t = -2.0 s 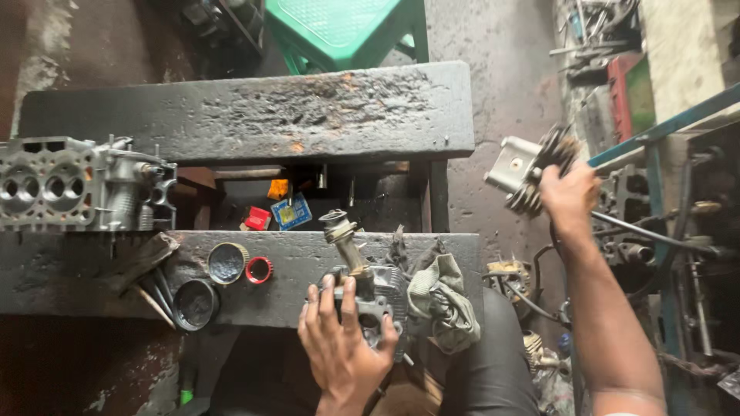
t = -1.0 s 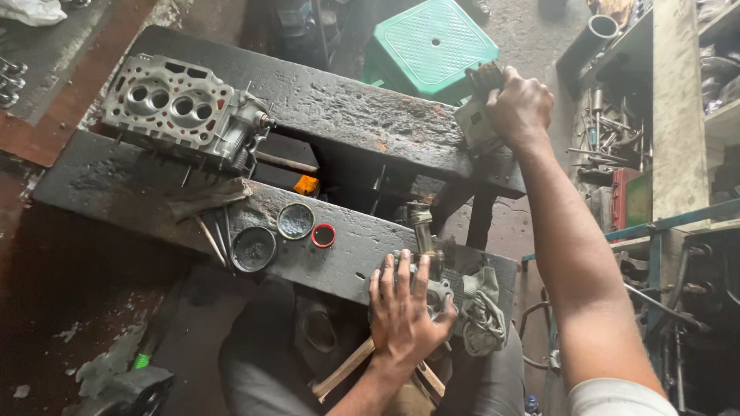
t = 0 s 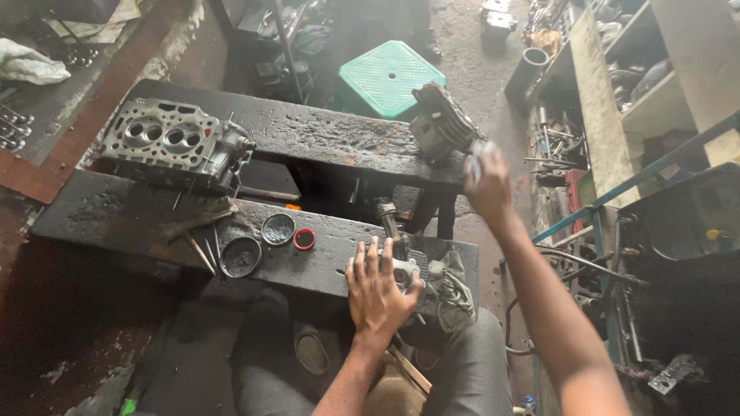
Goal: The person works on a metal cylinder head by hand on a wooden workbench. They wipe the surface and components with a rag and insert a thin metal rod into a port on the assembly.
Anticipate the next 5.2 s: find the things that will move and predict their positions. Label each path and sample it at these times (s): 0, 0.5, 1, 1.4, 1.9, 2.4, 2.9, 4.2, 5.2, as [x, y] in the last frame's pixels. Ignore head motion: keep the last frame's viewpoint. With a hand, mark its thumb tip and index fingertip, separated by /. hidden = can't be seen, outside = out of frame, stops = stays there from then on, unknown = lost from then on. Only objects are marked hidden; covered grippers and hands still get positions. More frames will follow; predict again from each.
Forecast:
grey-green cloth rag: [451, 289] [437, 296] [437, 285] [440, 279] stops
left hand: [415, 271]/[387, 238] [415, 283]/[384, 249] [337, 321]/[325, 311] [367, 336]/[357, 320] [404, 315]/[388, 277] [401, 315]/[394, 279] [403, 314]/[395, 291] [380, 330]/[381, 321] [390, 341]/[383, 333]
right hand: [469, 161]/[471, 149] [447, 316]/[441, 288] [444, 311]/[449, 294] [409, 334]/[416, 324] [382, 316]/[372, 313] [382, 307]/[377, 304] [392, 304]/[381, 305] [382, 341]/[384, 338] [383, 341]/[385, 326]

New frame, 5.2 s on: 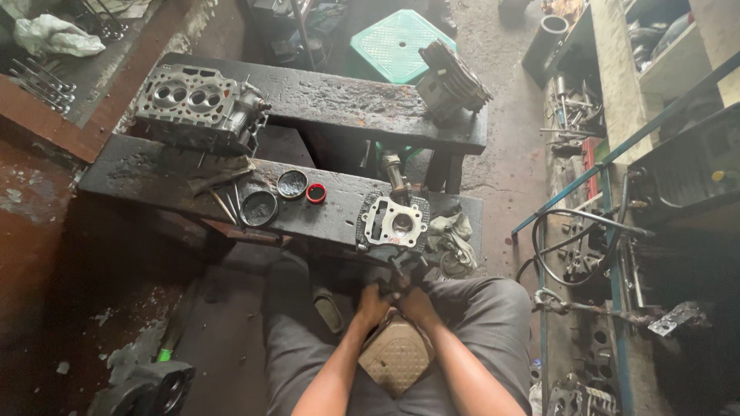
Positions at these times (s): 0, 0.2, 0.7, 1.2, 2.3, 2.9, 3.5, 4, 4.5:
thin dark metal rod: [397, 273] [394, 266] [393, 272] [388, 267] [384, 263] [387, 270] [380, 266] stops
left hand: [399, 294]/[392, 287] [393, 288]/[389, 284] [394, 294]/[387, 290] [390, 278]/[390, 276] [386, 283]/[389, 282] [382, 255]/[388, 259] [378, 269]/[386, 271] [373, 275]/[388, 276] [373, 273]/[383, 273]
right hand: [392, 295]/[394, 283] [387, 292]/[391, 290] [402, 279]/[401, 282] [368, 284]/[364, 281] [392, 250]/[388, 246] [367, 284]/[363, 280] [384, 261]/[380, 256] stops

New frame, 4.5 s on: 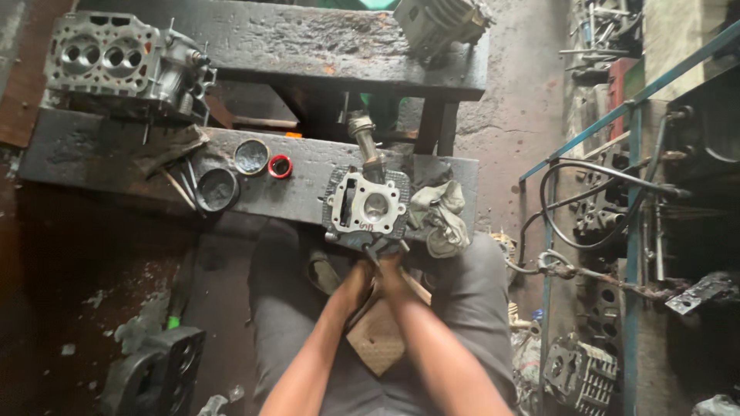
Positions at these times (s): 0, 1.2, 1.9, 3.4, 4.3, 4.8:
thin dark metal rod: [372, 255] [385, 252] stops
left hand: [366, 257]/[378, 255] [380, 260]/[381, 258] [380, 262]/[381, 255] [382, 281]/[384, 269] [381, 278]/[382, 266] [374, 271]/[389, 270]
right hand: [381, 247]/[376, 240] [440, 222]/[445, 207] [400, 249]/[398, 243] [397, 224]/[391, 222] [392, 219]/[385, 218] [395, 219]/[386, 219]

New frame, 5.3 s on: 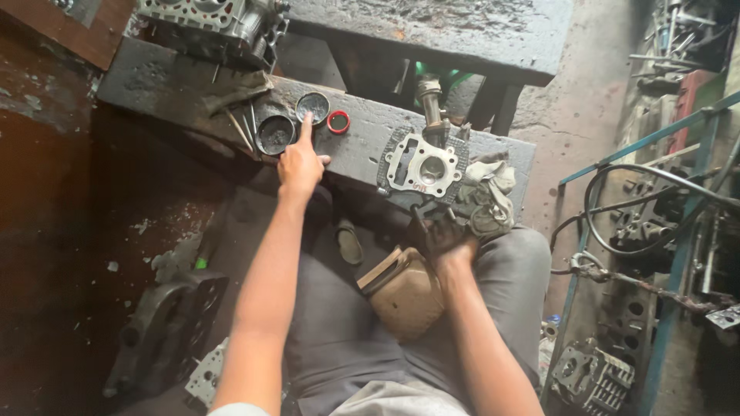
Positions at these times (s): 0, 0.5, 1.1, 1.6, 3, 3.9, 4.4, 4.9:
left hand: [328, 159]/[307, 113] [329, 163]/[313, 115] [325, 164]/[308, 119] [327, 166]/[307, 115] [323, 169]/[303, 125] [414, 226]/[412, 192] [437, 230]/[404, 180] [429, 237]/[411, 189]
right hand: [460, 220]/[446, 215] [420, 235]/[421, 229] [419, 248]/[414, 232] [416, 247]/[411, 237] [415, 241]/[413, 232] [408, 239]/[408, 225] [408, 241]/[412, 246] [411, 243]/[408, 244]

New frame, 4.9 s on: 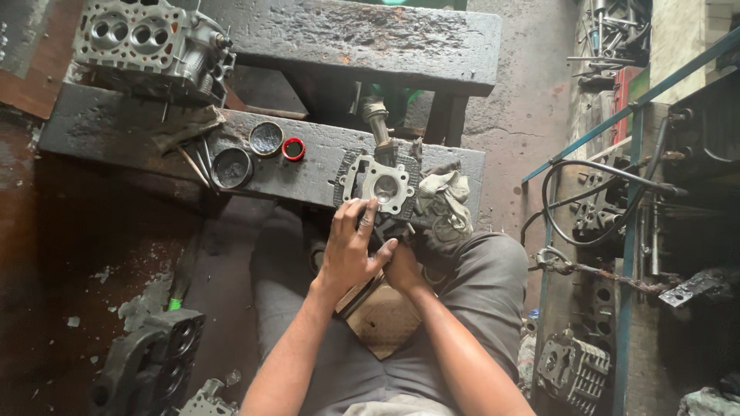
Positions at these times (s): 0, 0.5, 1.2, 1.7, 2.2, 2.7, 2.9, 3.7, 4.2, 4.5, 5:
grey-green cloth rag: [444, 203] [444, 203] [443, 200] [450, 186] [448, 192] [437, 187] [437, 186] [439, 188] [445, 186] [440, 191] [443, 185]
left hand: [395, 243]/[373, 199] [408, 240]/[377, 188] [449, 203]/[446, 199] [456, 206]/[455, 195] [419, 289]/[431, 272] [375, 247]/[368, 242] [376, 251]/[376, 249] [385, 257]/[377, 255] stops
right hand: [384, 251]/[381, 252] [383, 250]/[385, 254] [384, 254]/[385, 256] [382, 255]/[382, 255] [386, 259]/[388, 256] [432, 215]/[441, 190] [443, 212]/[443, 200] [444, 210]/[445, 187] [439, 204]/[439, 186] [449, 210]/[447, 183] [449, 208]/[452, 184]

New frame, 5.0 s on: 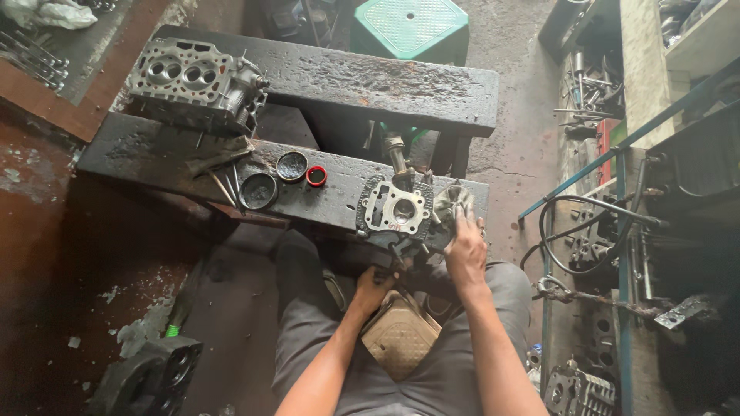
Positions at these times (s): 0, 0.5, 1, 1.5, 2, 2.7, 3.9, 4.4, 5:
grey-green cloth rag: [453, 208] [459, 213] [459, 210] [460, 212] [461, 225] stops
thin dark metal rod: [399, 258] [400, 256] [401, 255] [400, 258] [400, 262] [398, 262] [395, 268] [393, 268] [386, 271]
left hand: [398, 275]/[390, 272] [400, 275]/[390, 273] [399, 274]/[391, 271] [398, 273]/[394, 269] [399, 279]/[389, 276] [396, 281]/[390, 277] [387, 275]/[404, 277] [388, 278]/[403, 280] [379, 262]/[392, 265]
right hand: [460, 229]/[463, 206] [475, 238]/[482, 225] [462, 229]/[467, 225] [464, 234]/[470, 224] [438, 272]/[438, 271] [403, 274]/[400, 271] [404, 251]/[402, 252] [406, 243]/[405, 244] [362, 286]/[363, 283]

